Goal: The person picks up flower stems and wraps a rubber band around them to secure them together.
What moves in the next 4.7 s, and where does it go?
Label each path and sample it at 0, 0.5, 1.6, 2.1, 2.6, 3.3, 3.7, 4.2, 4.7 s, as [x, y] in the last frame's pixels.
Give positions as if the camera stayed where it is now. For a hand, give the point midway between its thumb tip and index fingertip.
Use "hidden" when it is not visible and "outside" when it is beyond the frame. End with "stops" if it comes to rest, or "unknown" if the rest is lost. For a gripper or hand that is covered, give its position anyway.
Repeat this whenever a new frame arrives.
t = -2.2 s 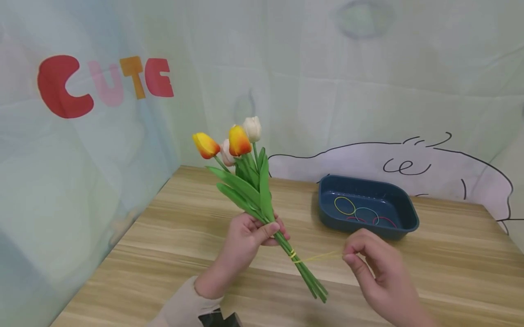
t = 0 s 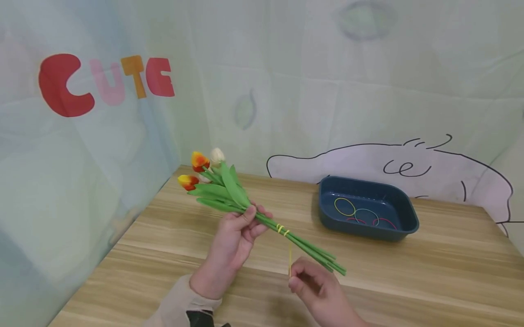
bunch of artificial tulips: [241, 208] [231, 199] [249, 201] [263, 211] [260, 211] [245, 208] [240, 209] [232, 201] [232, 194]
yellow rubber band: [285, 237] [283, 239] [294, 254] [296, 270] [293, 270] [285, 235] [285, 233] [287, 239] [284, 239]
left hand: [248, 204] [246, 203] [265, 220] [272, 228] [263, 221] [246, 206] [244, 205] [250, 208] [249, 207]
right hand: [278, 279] [275, 285] [308, 267] [311, 263] [309, 264] [288, 263] [280, 267] [280, 268] [296, 263]

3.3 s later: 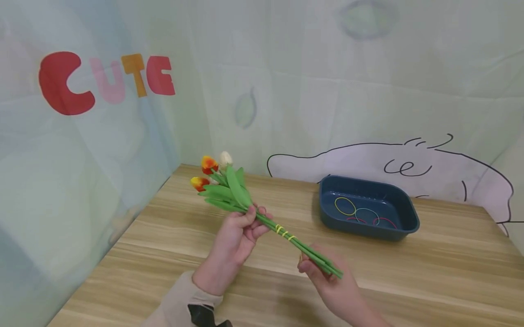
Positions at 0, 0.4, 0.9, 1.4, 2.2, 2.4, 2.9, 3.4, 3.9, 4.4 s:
bunch of artificial tulips: [246, 207] [240, 209] [233, 200] [233, 193] [239, 195] [240, 195] [242, 197] [246, 202] [251, 204] [260, 209]
yellow rubber band: [286, 234] [286, 232] [288, 239] [285, 238] [276, 248] [276, 249] [275, 247] [276, 251] [276, 257] [280, 267]
left hand: [247, 205] [244, 204] [250, 207] [250, 206] [244, 201] [243, 202] [243, 201] [245, 202] [249, 205] [258, 214]
right hand: [289, 262] [281, 266] [281, 267] [296, 262] [294, 278] [293, 281] [294, 283] [298, 284] [297, 285] [290, 288]

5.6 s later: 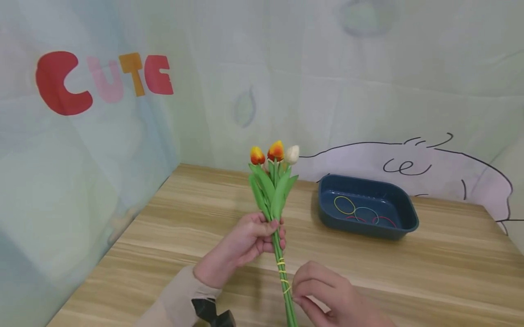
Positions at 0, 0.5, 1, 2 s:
right hand: [284, 296] [286, 302] [287, 309] [287, 309]

